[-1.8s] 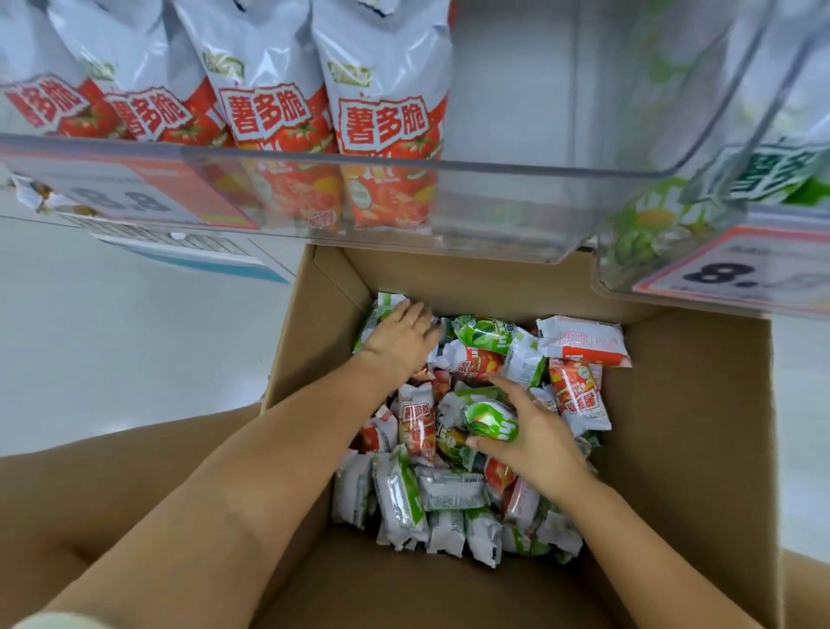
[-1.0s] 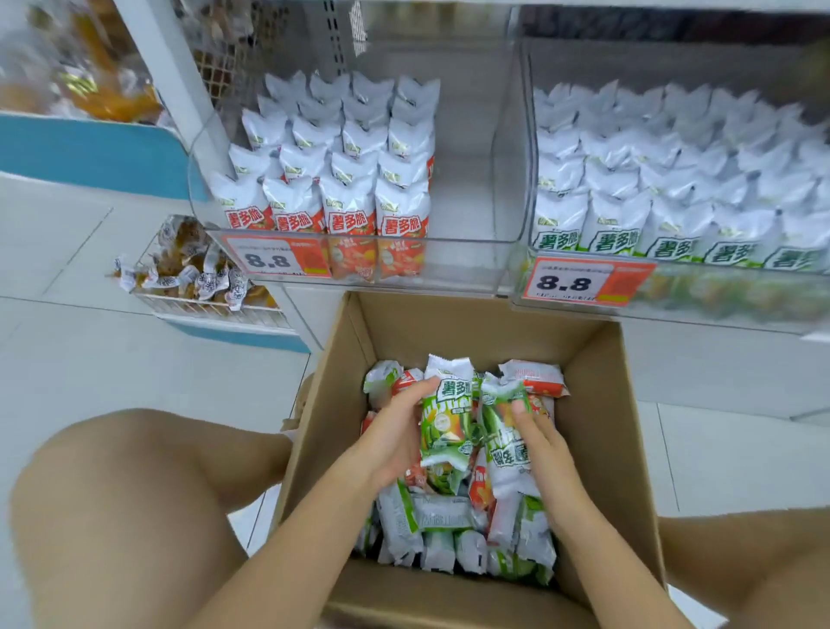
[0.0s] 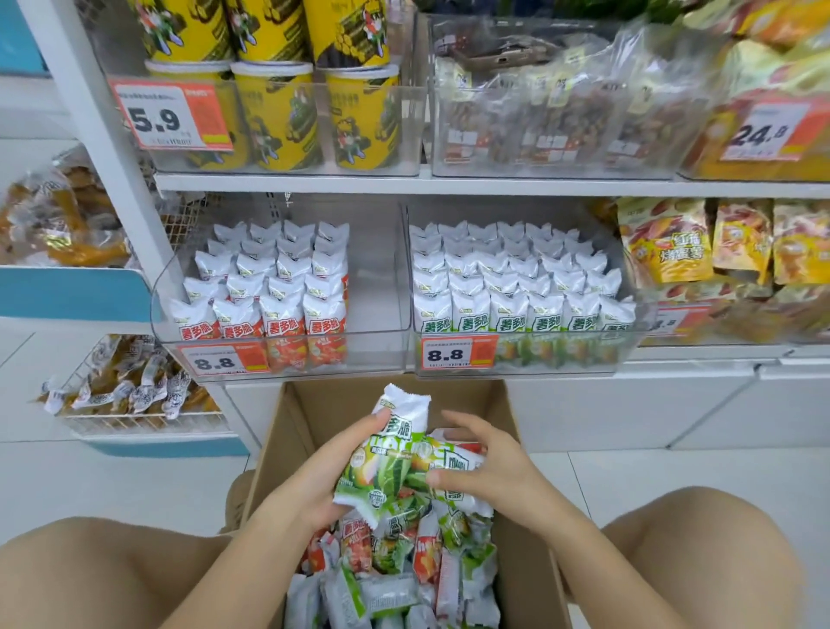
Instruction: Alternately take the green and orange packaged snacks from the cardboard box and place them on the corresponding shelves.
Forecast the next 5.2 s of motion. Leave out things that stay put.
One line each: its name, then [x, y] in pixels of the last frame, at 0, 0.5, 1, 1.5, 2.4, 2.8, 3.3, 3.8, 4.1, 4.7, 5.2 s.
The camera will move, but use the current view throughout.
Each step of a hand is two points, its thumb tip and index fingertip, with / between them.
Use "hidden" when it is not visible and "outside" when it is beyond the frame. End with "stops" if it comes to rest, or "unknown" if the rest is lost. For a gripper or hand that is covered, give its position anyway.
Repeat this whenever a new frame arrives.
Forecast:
green and white snack packet: [383, 454] [401, 432] [400, 372] [413, 221] [432, 210] [428, 210] [425, 211] stops
green and white snack packet: [450, 467] [470, 404] [514, 359] [496, 229] [468, 214] [462, 213] stops
green and white snack packet: [344, 599] [344, 599] [344, 599] [344, 599] [344, 599] [344, 599] [344, 599] [344, 599] [344, 599] [349, 622] [368, 509]
left hand: [391, 413]/[416, 421] [403, 393]/[430, 391] [405, 338]/[411, 341] [423, 249]/[405, 211] [430, 223]/[419, 209] [426, 207]/[412, 205] [426, 210]/[406, 204] [391, 284]/[391, 266] [363, 438]/[374, 433] [329, 611]/[360, 573] [368, 505]/[362, 515]
right hand: [421, 477]/[437, 407] [468, 402]/[470, 392] [499, 364]/[508, 347] [480, 252]/[502, 218] [458, 221]/[467, 220] [465, 217]/[478, 213] [460, 225]/[480, 215] [484, 286]/[477, 282] [433, 415]/[429, 416] [430, 542]/[433, 543] [417, 522]/[416, 522]

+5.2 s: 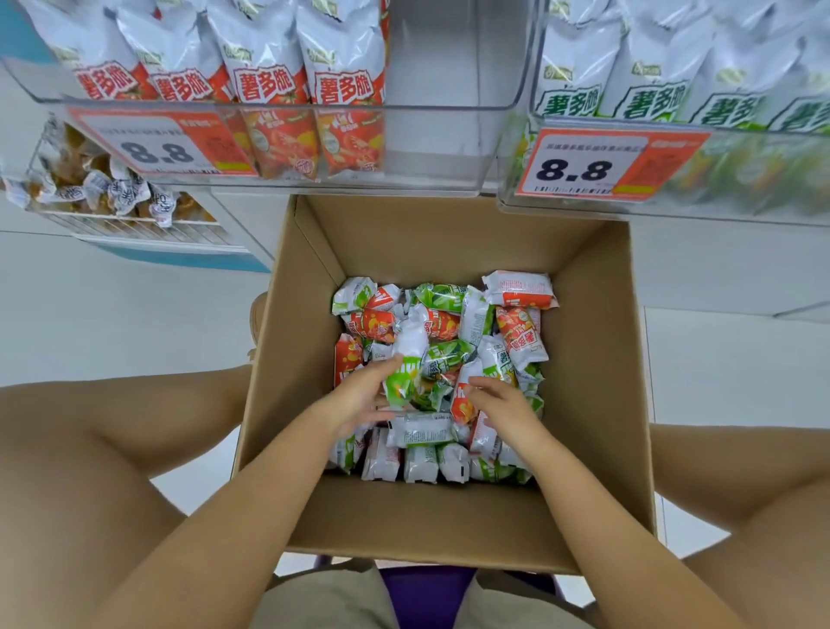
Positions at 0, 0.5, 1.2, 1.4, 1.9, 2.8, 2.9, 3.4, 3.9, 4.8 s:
green and white snack packet: [406, 359] [459, 385] [500, 409] [497, 408] [512, 355] [785, 306] outside outside outside outside
green and white snack packet: [423, 429] [427, 428] [431, 427] [432, 431] [450, 316] [634, 248] [684, 209] outside outside outside
left hand: [407, 359]/[399, 362] [445, 368]/[461, 395] [396, 439]/[414, 399] [425, 429]/[424, 414] [414, 332]/[452, 334] [703, 161]/[610, 130] [678, 236]/[665, 110] outside outside outside
right hand: [465, 384]/[462, 379] [470, 368]/[470, 350] [492, 391]/[511, 370] [486, 387]/[511, 366] [520, 332]/[509, 309] [749, 234]/[726, 171] outside/[747, 163] outside outside outside

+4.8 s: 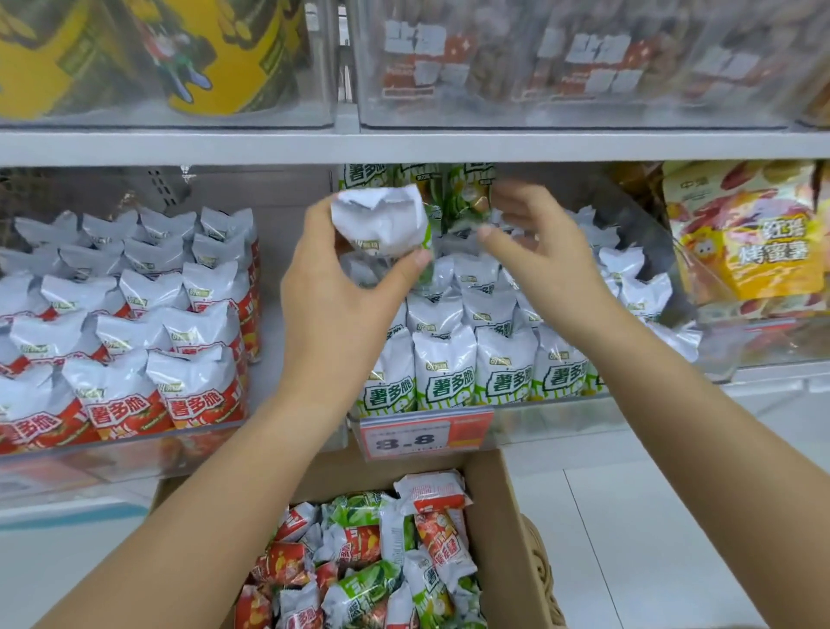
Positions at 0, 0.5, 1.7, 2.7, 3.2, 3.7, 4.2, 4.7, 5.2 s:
green and white snack packet: [383, 223] [549, 235] [515, 196] hidden hidden hidden hidden hidden hidden
left hand: [427, 249]/[373, 210] [413, 249]/[374, 220] [400, 281]/[385, 265] outside outside outside outside outside outside
right hand: [476, 228]/[490, 186] [539, 232]/[539, 230] [530, 213]/[548, 203] outside outside outside outside/[356, 584] [374, 606]/[391, 601] [374, 527]/[405, 522]

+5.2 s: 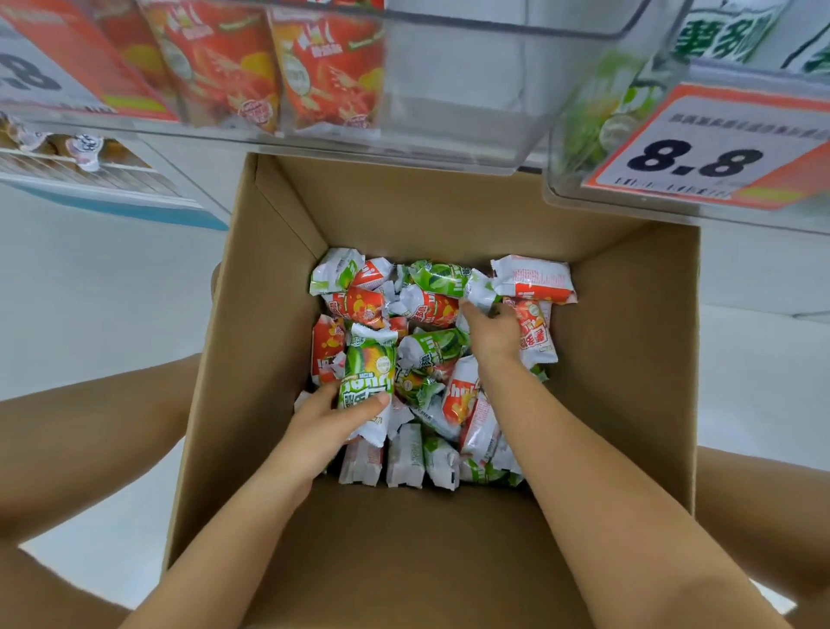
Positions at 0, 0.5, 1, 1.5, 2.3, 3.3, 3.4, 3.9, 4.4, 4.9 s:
green and white snack packet: [367, 381] [368, 393] [346, 358] [228, 447] [704, 564] hidden hidden hidden hidden hidden
green and white snack packet: [479, 293] [438, 309] [421, 359] [360, 493] outside hidden hidden outside outside outside
left hand: [385, 394]/[379, 377] [384, 403]/[375, 387] [357, 355]/[383, 356] [239, 412]/[370, 393] [593, 573]/[568, 348] unknown
right hand: [461, 297]/[489, 301] [433, 321]/[457, 297] [408, 382]/[428, 332] [418, 490]/[385, 439] outside unknown

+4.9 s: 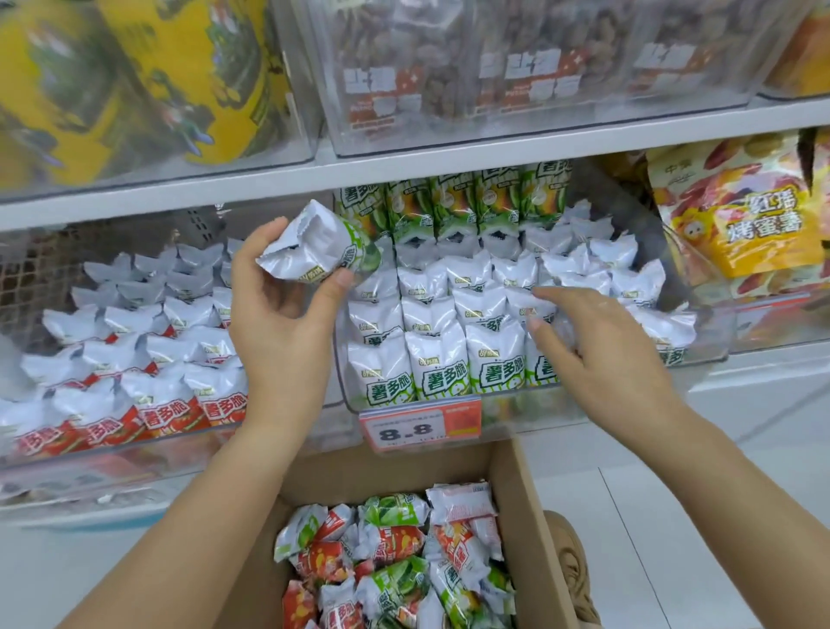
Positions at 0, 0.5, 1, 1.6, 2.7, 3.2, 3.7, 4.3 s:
green and white snack packet: [318, 248] [359, 225] [366, 223] [360, 228] stops
left hand: [345, 273]/[290, 229] [370, 226]/[343, 213] [367, 231]/[324, 222] outside outside outside outside outside
right hand: [532, 317]/[534, 292] [536, 335]/[537, 315] [540, 338]/[536, 313] outside/[402, 620] outside outside outside [371, 602]/[372, 550]

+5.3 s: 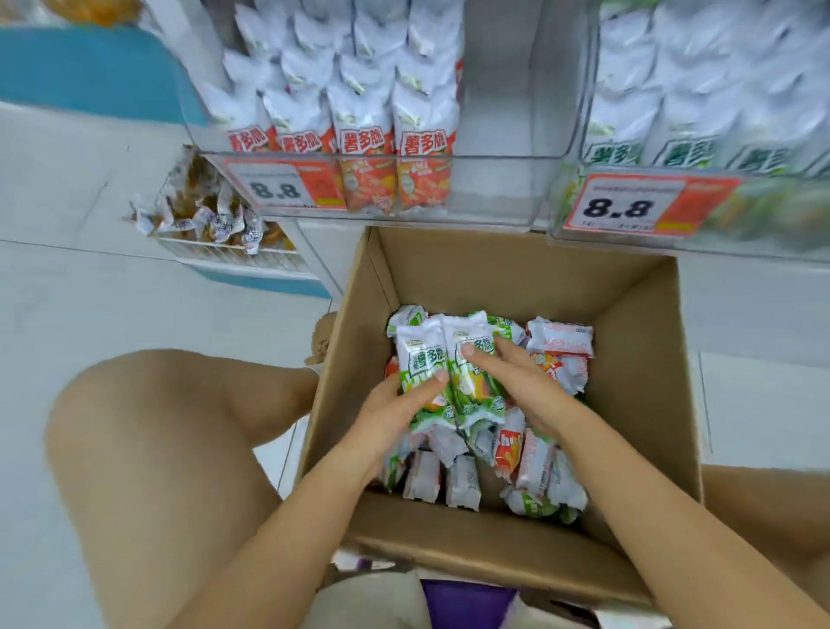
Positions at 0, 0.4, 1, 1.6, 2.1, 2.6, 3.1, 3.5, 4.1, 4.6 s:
green and white snack packet: [424, 374] [518, 288] [734, 9] [546, 72] outside outside outside outside outside outside
green and white snack packet: [473, 370] [626, 314] outside outside outside outside stops
left hand: [456, 377]/[449, 370] [563, 321]/[526, 257] outside [619, 48]/[522, 75] outside outside outside outside outside outside
right hand: [464, 342]/[480, 327] [609, 304]/[592, 269] outside outside outside [741, 53]/[791, 3] outside [822, 0]/outside outside outside

